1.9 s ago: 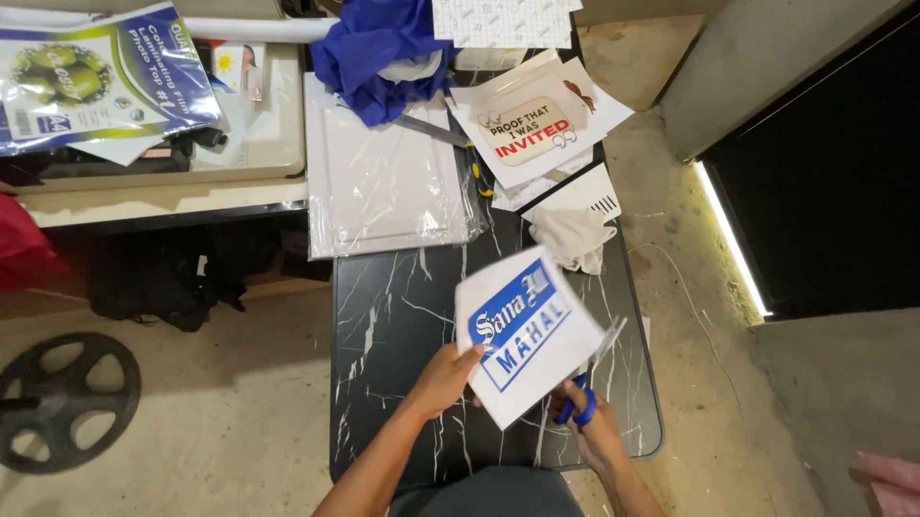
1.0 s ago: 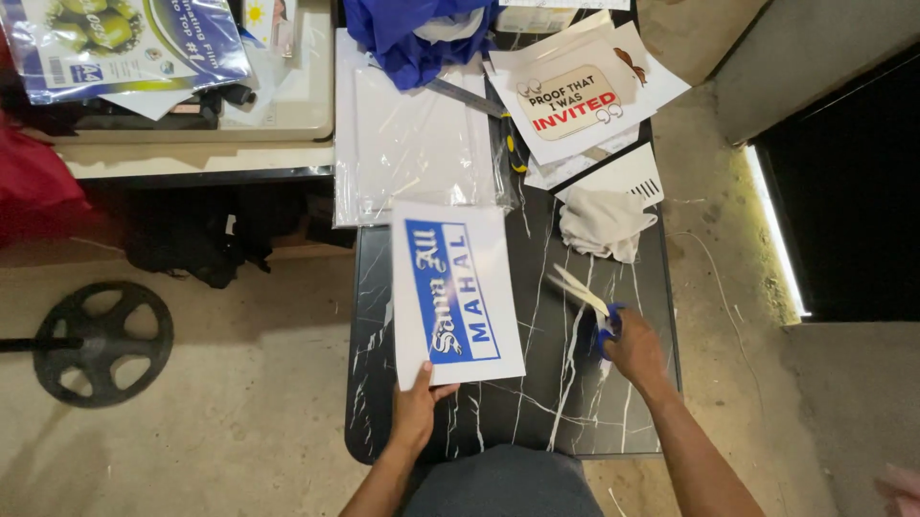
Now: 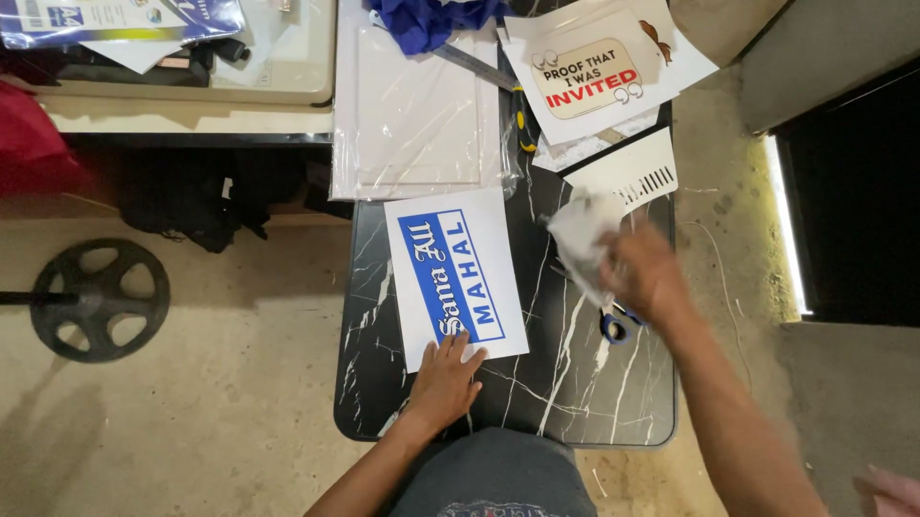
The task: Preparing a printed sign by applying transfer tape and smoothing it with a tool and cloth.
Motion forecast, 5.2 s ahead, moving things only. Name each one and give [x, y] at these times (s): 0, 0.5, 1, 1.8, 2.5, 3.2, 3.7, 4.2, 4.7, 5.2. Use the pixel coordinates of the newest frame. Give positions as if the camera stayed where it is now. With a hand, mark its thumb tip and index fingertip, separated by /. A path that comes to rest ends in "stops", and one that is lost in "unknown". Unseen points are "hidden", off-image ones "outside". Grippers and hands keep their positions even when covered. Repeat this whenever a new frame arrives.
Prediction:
white cloth: [584, 241] [546, 295] [544, 297] [545, 307] [551, 315] [553, 316] [551, 319] [555, 317] [557, 317] [555, 325]
left hand: [479, 384]/[482, 350] [476, 399]/[481, 350] [477, 403]/[477, 352] [472, 404]/[476, 352] [473, 401]/[475, 352] [471, 400]/[474, 352] [472, 400]/[475, 353] [471, 406]/[474, 355] [469, 400]/[474, 354] [461, 407]/[456, 356]
right hand: [601, 264]/[603, 264] [501, 353]/[506, 332] [497, 362]/[494, 334] [497, 351]/[481, 335] [493, 350]/[481, 328] [494, 341]/[476, 327] [495, 352]/[481, 334] stops

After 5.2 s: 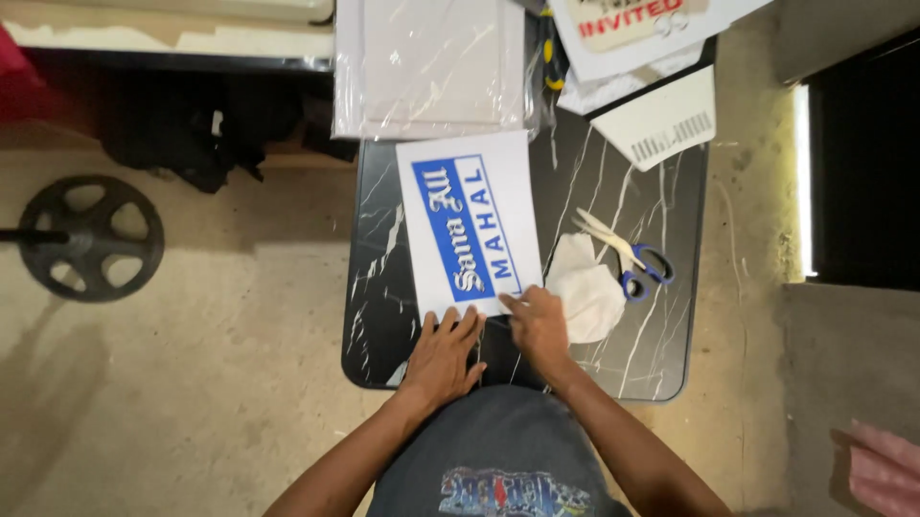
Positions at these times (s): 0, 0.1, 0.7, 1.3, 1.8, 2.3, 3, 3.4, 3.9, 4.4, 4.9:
blue and white "Sana All Mahal" printed sign: [469, 227] [469, 227] [469, 227] [469, 227] [469, 227] [469, 227] [469, 227] [469, 227] [469, 227] [469, 227] [487, 244]
left hand: [481, 369]/[477, 318] [482, 368]/[475, 322] [482, 367]/[477, 323] [485, 369]/[482, 316] [491, 365]/[490, 305] [490, 362]/[490, 306] [491, 363]/[491, 308] [488, 362]/[489, 308] [489, 361]/[490, 309] [489, 362]/[490, 310] [486, 384]/[489, 333]
right hand: [518, 310]/[507, 294] [490, 312]/[480, 301] [498, 320]/[480, 304] [508, 285]/[500, 262] [503, 274]/[487, 250] [514, 294]/[497, 266] [511, 276]/[498, 256] [506, 280]/[498, 255] [513, 272]/[501, 258] [510, 266]/[500, 250] [522, 309]/[517, 285]

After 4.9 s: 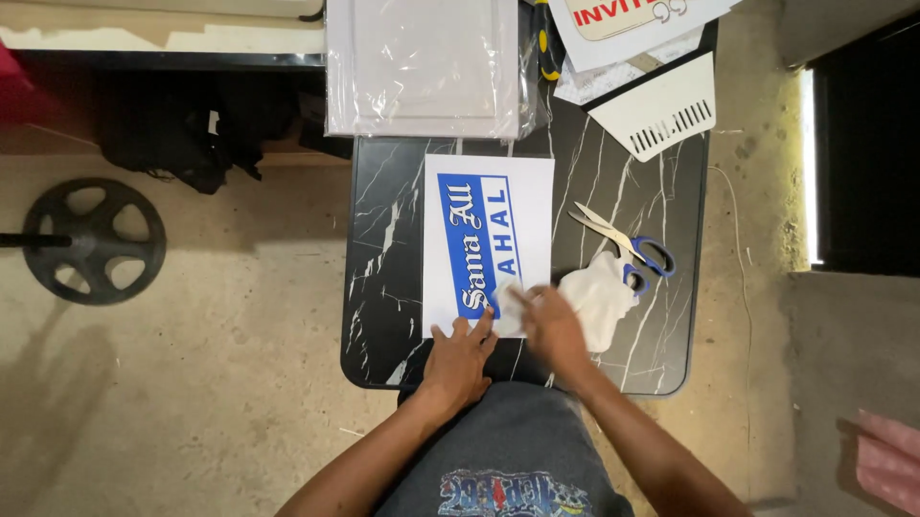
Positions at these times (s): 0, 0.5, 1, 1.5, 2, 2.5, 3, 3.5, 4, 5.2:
blue and white "Sana All Mahal" printed sign: [487, 246] [494, 252] [493, 250] [493, 250] [440, 257] stops
white cloth: [594, 299] [583, 246] [585, 245] [590, 245] [573, 290] [595, 315] [599, 278] [603, 339] [591, 274] [601, 330]
left hand: [487, 385]/[491, 334] [488, 390]/[496, 339] [491, 389]/[497, 340] [491, 382]/[491, 335] [496, 287]/[492, 254] [505, 302]/[505, 272] stops
right hand: [524, 310]/[518, 286] [505, 212]/[490, 189] [511, 217]/[496, 191] [521, 204]/[510, 185] [550, 275]/[554, 253] [526, 315]/[521, 285] [538, 227]/[529, 199] [540, 325]/[530, 296] [526, 220]/[514, 196] [537, 309]/[528, 282]

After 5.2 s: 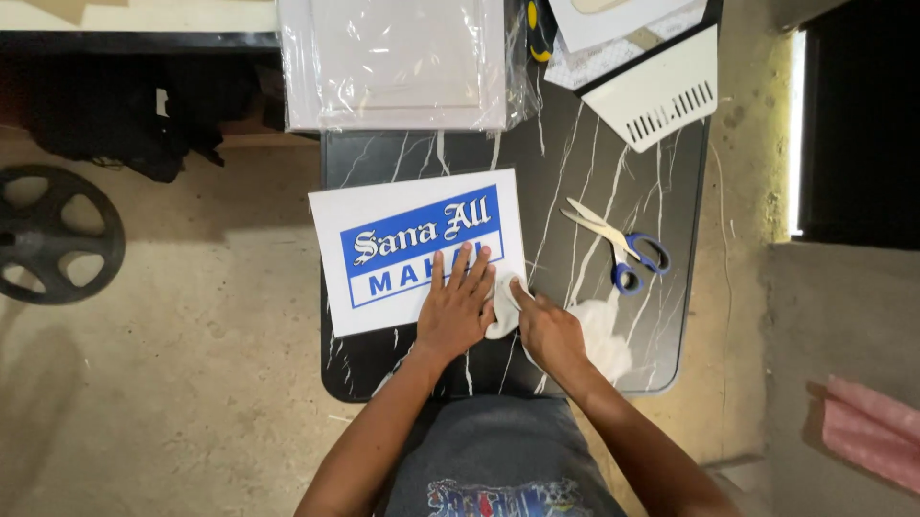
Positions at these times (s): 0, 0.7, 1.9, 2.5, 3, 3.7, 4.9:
white cloth: [591, 330] [563, 268] [478, 234] [476, 228] [473, 227] [482, 227] [455, 217]
left hand: [493, 305]/[494, 267] [448, 306]/[439, 270] [457, 315]/[448, 282] [459, 315]/[452, 279] [460, 315]/[452, 279] [463, 316]/[455, 279] [457, 321]/[448, 293]
right hand: [525, 309]/[515, 279] [513, 204]/[514, 172] [395, 240]/[380, 220] [388, 241]/[384, 222] [390, 236]/[371, 217] [394, 236]/[379, 219] [373, 244]/[350, 229]

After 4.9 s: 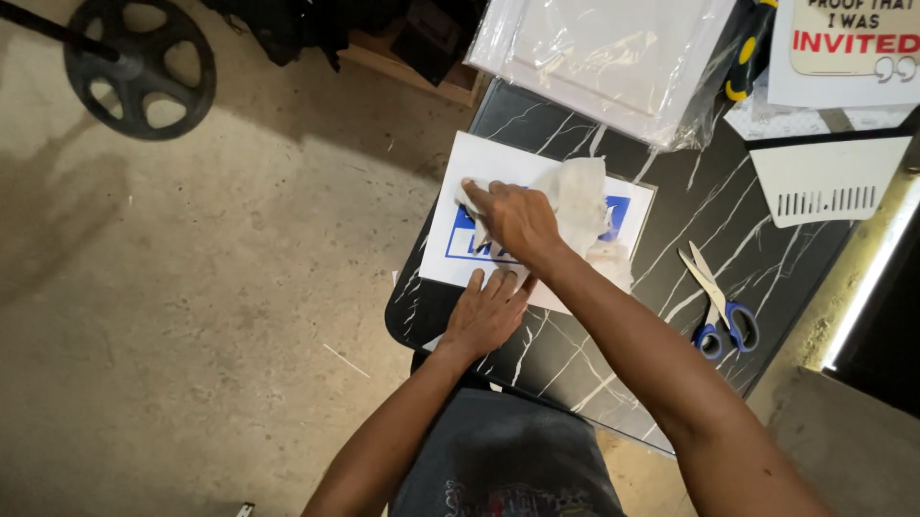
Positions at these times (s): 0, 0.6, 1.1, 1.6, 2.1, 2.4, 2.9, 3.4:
white cloth: [572, 213] [558, 250] [552, 252] [555, 257] [558, 255] [557, 268] [550, 263] [560, 263]
left hand: [519, 313]/[522, 283] [488, 339]/[489, 300] [488, 337]/[488, 301] [487, 335]/[490, 297] [486, 340]/[489, 303] [485, 338]/[488, 303] [484, 343]/[485, 312] [484, 340]/[487, 305]
right hand: [480, 206]/[465, 183] [466, 252]/[451, 233] [464, 251]/[451, 229] [471, 258]/[451, 243] [476, 255]/[459, 235] [478, 271]/[456, 258] [459, 268]/[441, 251] [478, 274]/[458, 256]

